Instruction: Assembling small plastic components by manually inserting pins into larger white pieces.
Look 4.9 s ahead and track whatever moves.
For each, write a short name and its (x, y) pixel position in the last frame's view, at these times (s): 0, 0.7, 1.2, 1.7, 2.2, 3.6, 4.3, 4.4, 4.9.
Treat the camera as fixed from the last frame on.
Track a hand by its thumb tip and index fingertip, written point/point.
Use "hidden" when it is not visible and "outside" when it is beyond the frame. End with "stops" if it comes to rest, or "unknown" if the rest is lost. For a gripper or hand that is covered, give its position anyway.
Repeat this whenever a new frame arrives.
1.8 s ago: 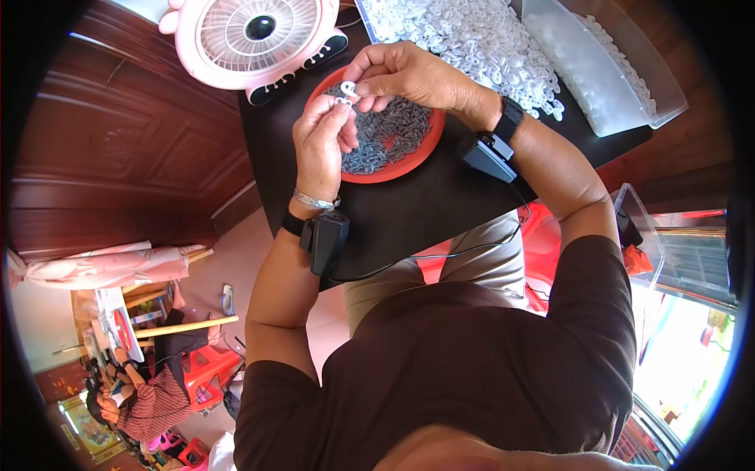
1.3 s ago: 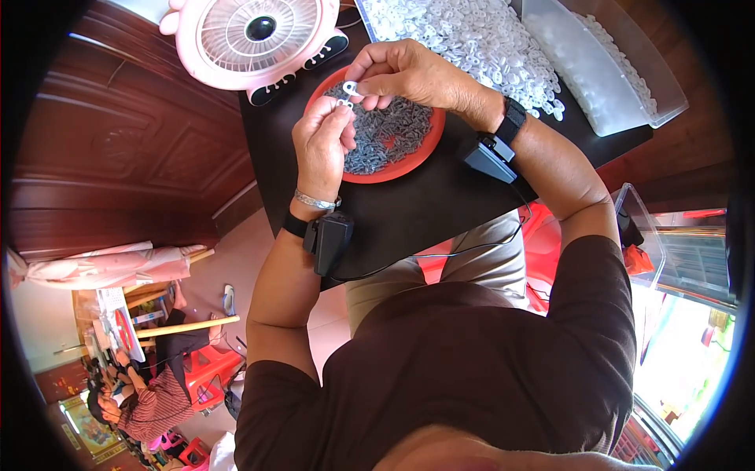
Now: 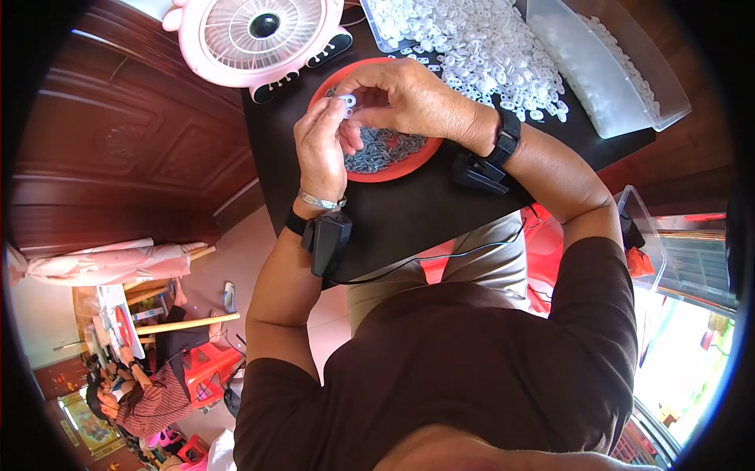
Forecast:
right hand: (356, 120)/(347, 98) (356, 121)/(344, 96) (355, 123)/(342, 97) (355, 126)/(343, 102) (354, 124)/(342, 101) (434, 46)/(430, 44) (429, 59)/(425, 58) stops

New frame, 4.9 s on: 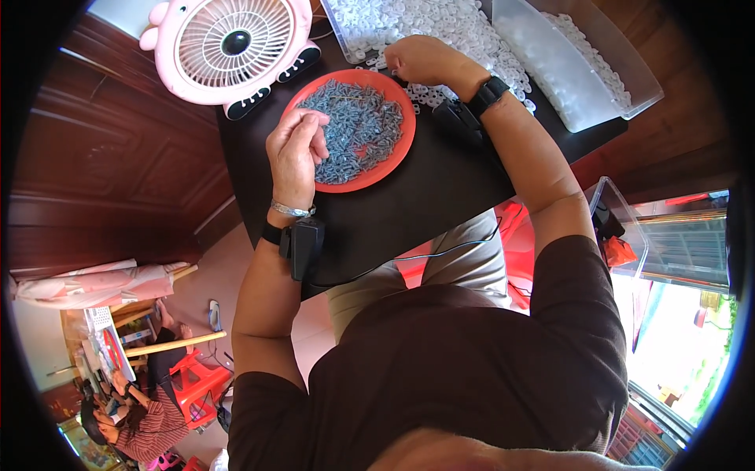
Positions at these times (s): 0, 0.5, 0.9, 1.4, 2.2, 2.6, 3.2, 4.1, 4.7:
white plastic base piece: hidden (332, 108) (305, 109) (282, 108) (299, 108) (301, 107) (294, 107) (289, 106) (329, 115)
left hand: (310, 115)/(327, 121) (315, 109)/(327, 113) (298, 110)/(310, 120) (276, 107)/(287, 104) (294, 110)/(304, 97) (293, 108)/(302, 105) (288, 107)/(298, 100) (279, 108)/(293, 110) (327, 116)/(334, 125)
right hand: (398, 68)/(395, 65) (339, 108)/(331, 103) (329, 120)/(320, 110) (344, 161)/(324, 159) (379, 71)/(378, 64) (370, 84)/(361, 78) (355, 121)/(334, 121) (339, 126)/(342, 118) (331, 99)/(333, 101)

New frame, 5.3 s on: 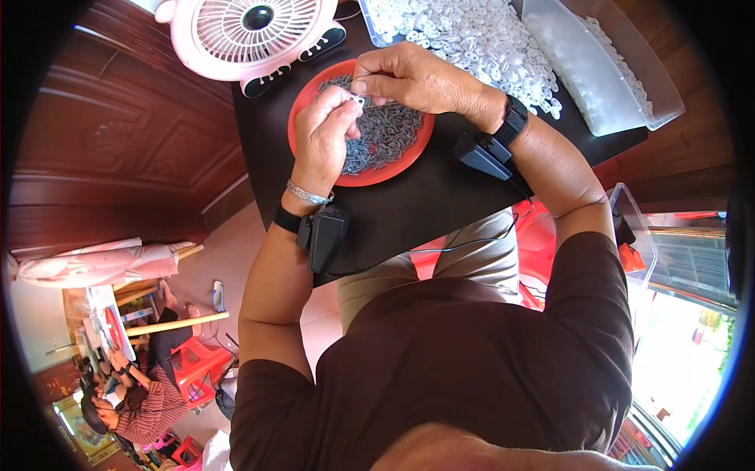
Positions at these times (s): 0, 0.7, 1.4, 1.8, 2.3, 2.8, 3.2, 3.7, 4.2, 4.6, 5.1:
white plastic base piece: (359, 101) (357, 102) (360, 106) (330, 95) (335, 96) (338, 97) (338, 97) (343, 98) (347, 99) stops
white oval plastic piece: hidden hidden hidden hidden hidden hidden hidden hidden (364, 74) (356, 87) (356, 87)
left hand: (354, 103)/(358, 114) (353, 102)/(356, 117) (355, 106)/(357, 118) (325, 95)/(332, 107) (328, 96)/(335, 108) stops
right hand: (357, 88)/(362, 93) (355, 86)/(363, 90) (353, 95)/(367, 92) (422, 40)/(423, 37) (403, 53)/(394, 49) (414, 47)/(401, 44) (416, 32)/(410, 28) (416, 52)/(413, 45) (368, 70)/(360, 67) (360, 84)/(355, 83) (361, 84)/(355, 81)

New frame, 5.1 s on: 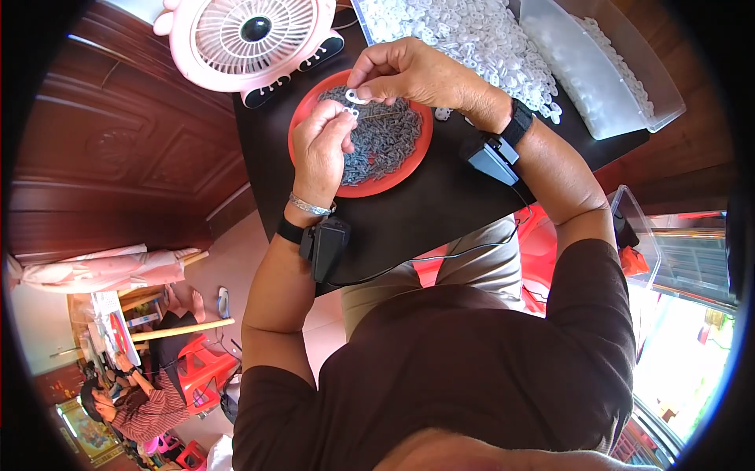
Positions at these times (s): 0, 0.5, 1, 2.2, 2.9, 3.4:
left hand: (348, 113)/(353, 126) (342, 111)/(352, 121) (340, 107)/(351, 112) (317, 107)/(336, 114) (331, 103)/(348, 113) (350, 106)/(361, 113)
right hand: (360, 94)/(354, 90) (353, 119)/(345, 102) (351, 130)/(342, 104) outside (408, 65)/(414, 60) (359, 102)/(355, 98)

